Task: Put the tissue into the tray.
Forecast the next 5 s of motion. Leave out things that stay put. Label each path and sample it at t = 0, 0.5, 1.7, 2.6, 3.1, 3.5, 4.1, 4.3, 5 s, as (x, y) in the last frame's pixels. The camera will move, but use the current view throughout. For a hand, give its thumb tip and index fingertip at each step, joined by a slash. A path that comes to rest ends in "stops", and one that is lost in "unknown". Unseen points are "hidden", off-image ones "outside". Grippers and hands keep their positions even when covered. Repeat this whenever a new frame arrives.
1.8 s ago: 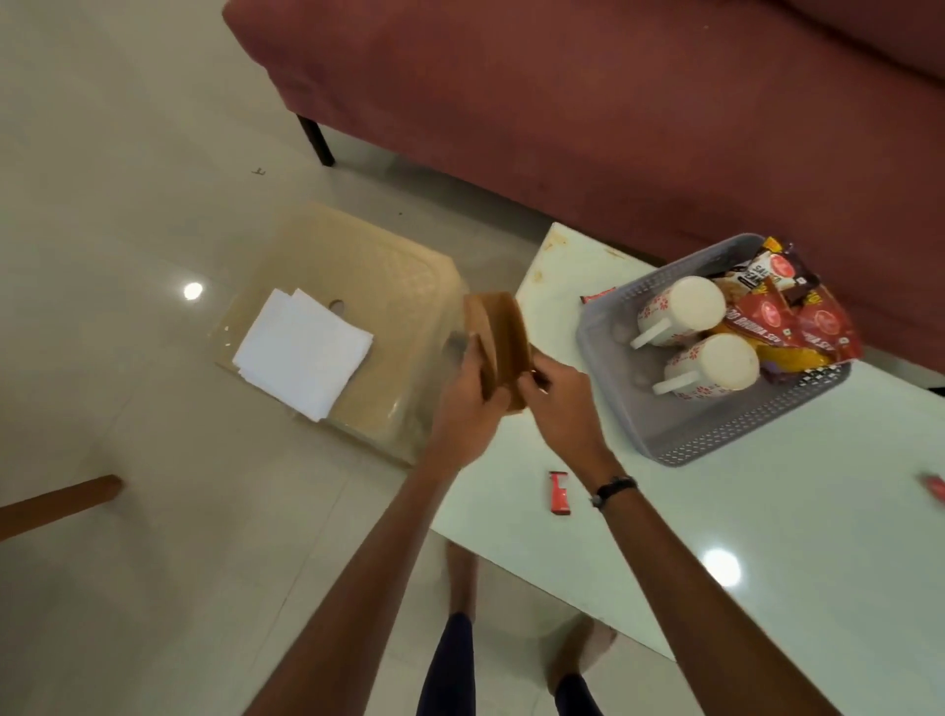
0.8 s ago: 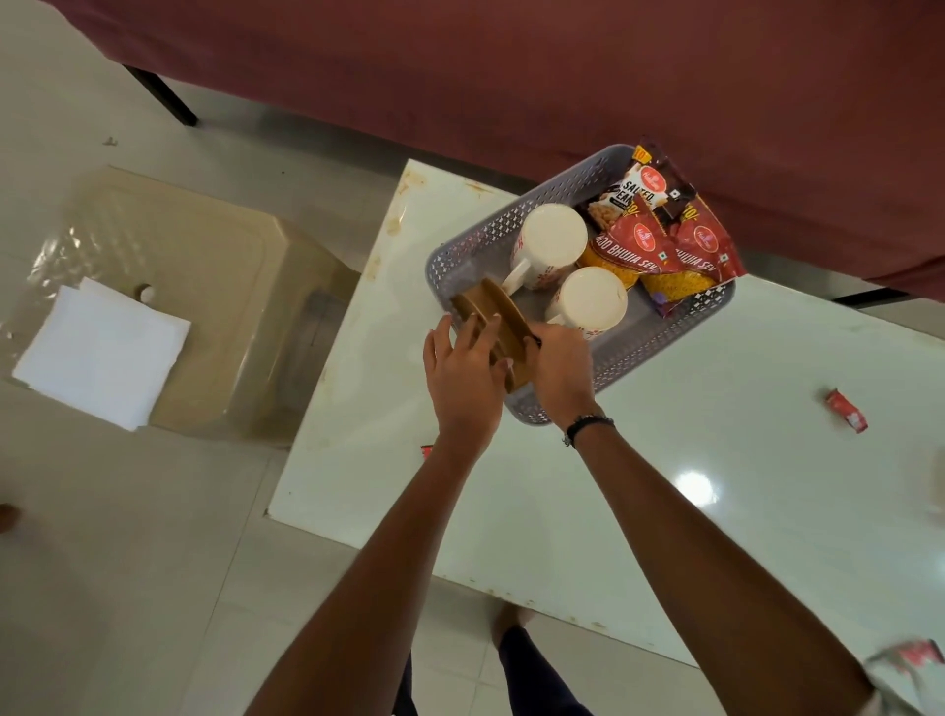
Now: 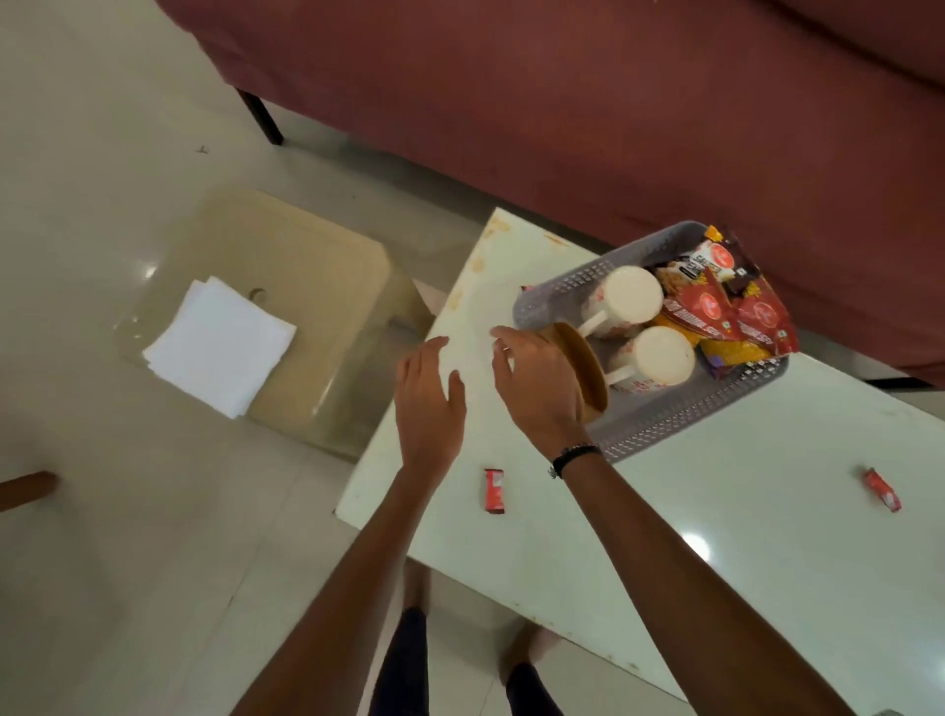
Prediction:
stack of white tissues: (219, 345) (208, 335) (281, 341) (583, 400) (607, 383) (577, 343) (574, 344) (575, 353) (580, 371)
left hand: (450, 369)/(443, 341) (219, 382)/(214, 345) (245, 350)/(212, 361) (603, 403)/(595, 378) (611, 396)/(592, 391) (593, 360)/(585, 373) (575, 361)/(574, 376) (574, 363)/(573, 366) (555, 362)/(559, 367)
right hand: (501, 340)/(494, 325) (257, 336)/(259, 314) (273, 350)/(281, 323) (595, 405)/(604, 365) (630, 404)/(639, 384) (600, 351)/(605, 339) (606, 349)/(604, 352) (603, 352)/(604, 360) (665, 338)/(658, 339)

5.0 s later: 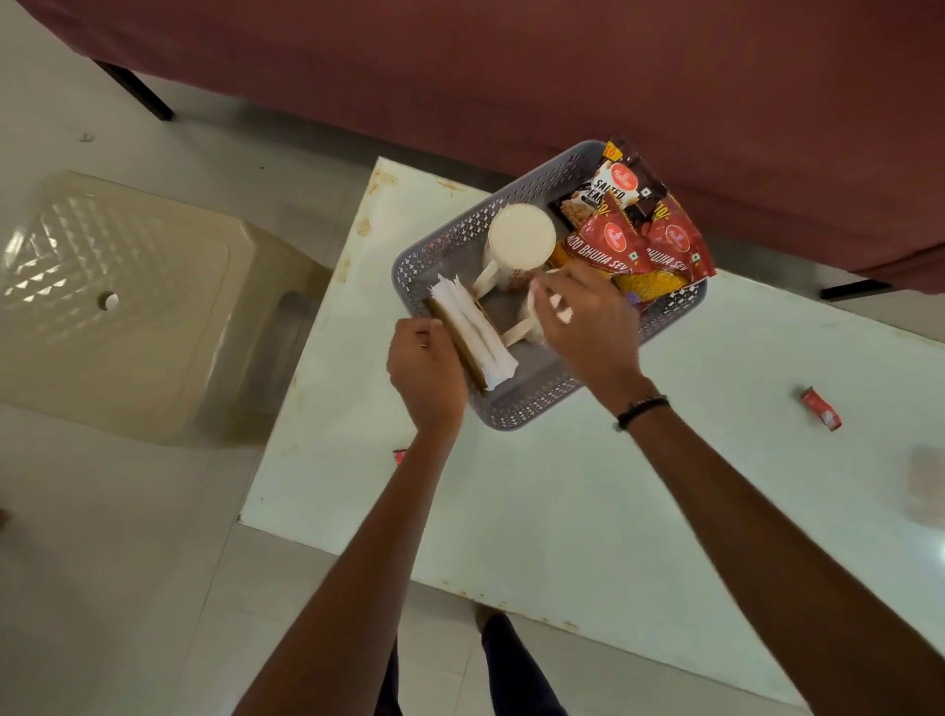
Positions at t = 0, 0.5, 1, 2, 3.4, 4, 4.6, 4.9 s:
brown wooden napkin holder: (461, 343) (461, 343) (466, 340) (511, 375) (589, 459) (595, 434) stops
stack of white tissues: (472, 332) (472, 332) (474, 333) (502, 372) (584, 456) (593, 432) stops
grey perforated plastic tray: (549, 283) (546, 288) (547, 289) (615, 357) (675, 489) (680, 465) stops
left hand: (429, 329)/(436, 334) (419, 327)/(443, 332) (419, 327)/(447, 333) (439, 337)/(461, 361) (542, 408)/(558, 436) (544, 385)/(562, 414) (551, 391)/(553, 407) (634, 445)/(617, 421)
right hand: (542, 285)/(539, 287) (683, 181)/(670, 218) (656, 197)/(644, 215) (771, 293)/(738, 302) (830, 513)/(794, 516) (826, 485)/(798, 489) (845, 500)/(827, 508) (890, 532)/(882, 525)

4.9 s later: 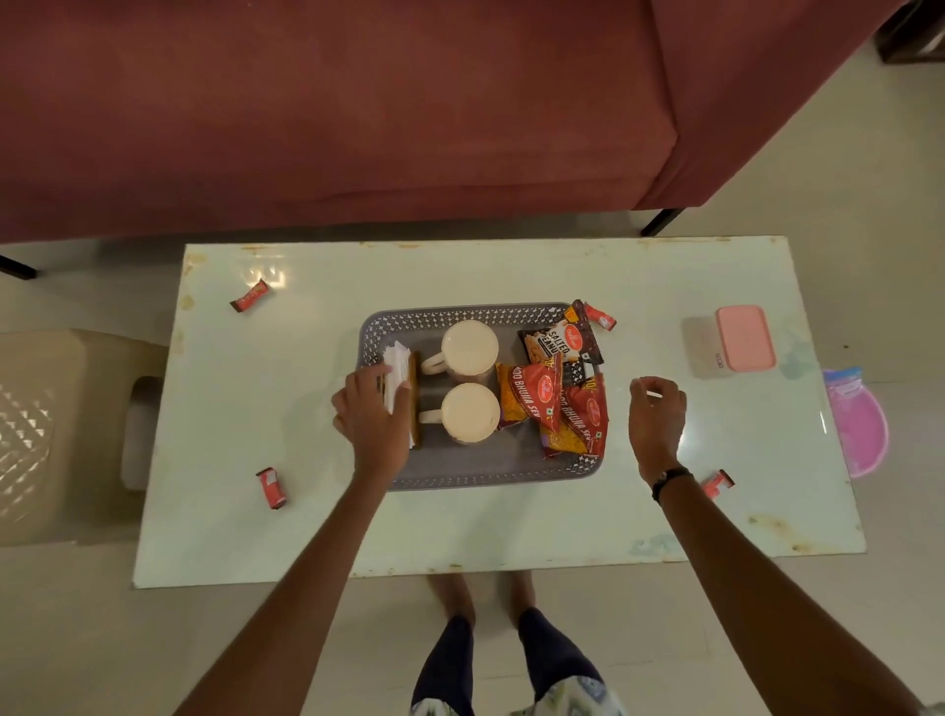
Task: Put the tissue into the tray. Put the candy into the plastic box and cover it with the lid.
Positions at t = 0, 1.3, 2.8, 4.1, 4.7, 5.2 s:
clear plastic box: (721, 344) (733, 349) (712, 390) (654, 391) stops
pink plastic lid: (746, 338) (739, 337) (752, 382) (741, 385) (729, 385) (729, 385)
red wrapped candy: (716, 483) (716, 483) (716, 483) (716, 483) (706, 494) (668, 393)
left hand: (402, 385)/(390, 373) (708, 380)/(695, 375) (713, 353)/(703, 372) (675, 398)/(629, 372) (689, 486)/(673, 473) (649, 385)/(650, 367)
right hand: (638, 384)/(640, 382) (717, 357)/(752, 319) (760, 382)/(738, 353) (755, 390)/(745, 376) (703, 496)/(713, 478) (689, 391)/(692, 380)

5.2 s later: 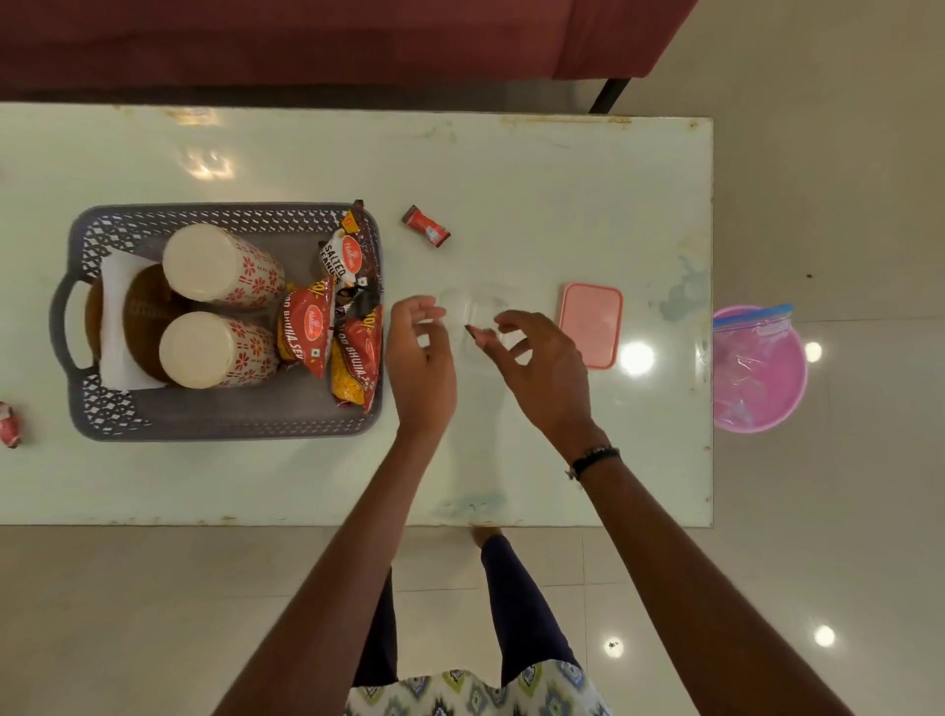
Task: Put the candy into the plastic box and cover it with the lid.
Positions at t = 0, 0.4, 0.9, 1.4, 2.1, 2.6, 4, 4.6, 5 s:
red wrapped candy: (478, 335) (482, 308) (494, 312) stops
red wrapped candy: (425, 226) (450, 277) (481, 340) stops
red wrapped candy: (7, 425) (7, 425) (7, 425) (7, 425) (14, 411) (12, 410) (442, 331) (468, 328) (468, 328)
red wrapped candy: hidden hidden hidden outside outside outside (499, 345) (488, 327) (488, 327)
left hand: (431, 325)/(436, 302) (408, 245)/(437, 222) (496, 319)/(485, 294) (218, 331)/(216, 308) (18, 414)/(5, 415) (35, 415)/outside (430, 340)/(446, 341) (447, 363)/(448, 339) (455, 353)/(444, 318)
right hand: (483, 336)/(497, 321) (504, 311)/(502, 305) (518, 313)/(511, 308) (262, 319)/(252, 309) outside outside (517, 350)/(503, 378) (527, 330)/(520, 326) (553, 340)/(635, 324)

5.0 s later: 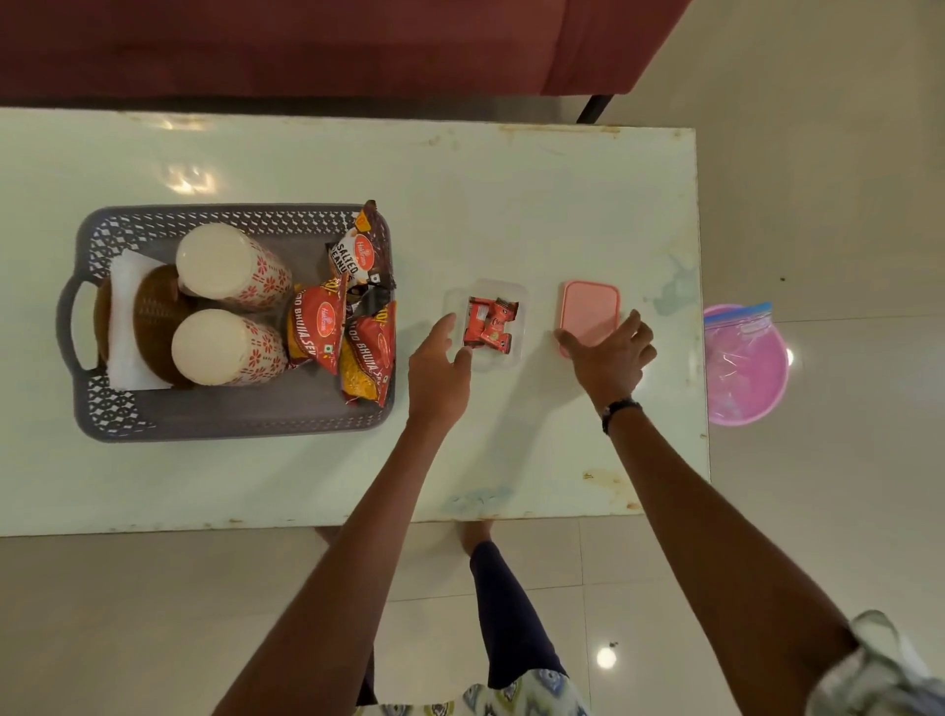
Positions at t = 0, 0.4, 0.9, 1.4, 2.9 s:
clear plastic box: (489, 322) (490, 322) (485, 324) (482, 322) (426, 334)
pink plastic lid: (588, 316) (573, 318) (516, 315) (499, 317) (429, 322)
left hand: (465, 346)/(453, 314) (461, 347)/(459, 300) (471, 341)/(467, 305) (465, 327)/(459, 289) (456, 447)/(444, 379)
right hand: (556, 335)/(633, 318) (561, 336)/(590, 302) (486, 315)/(525, 288) (474, 332)/(513, 300) (448, 339)/(462, 329)

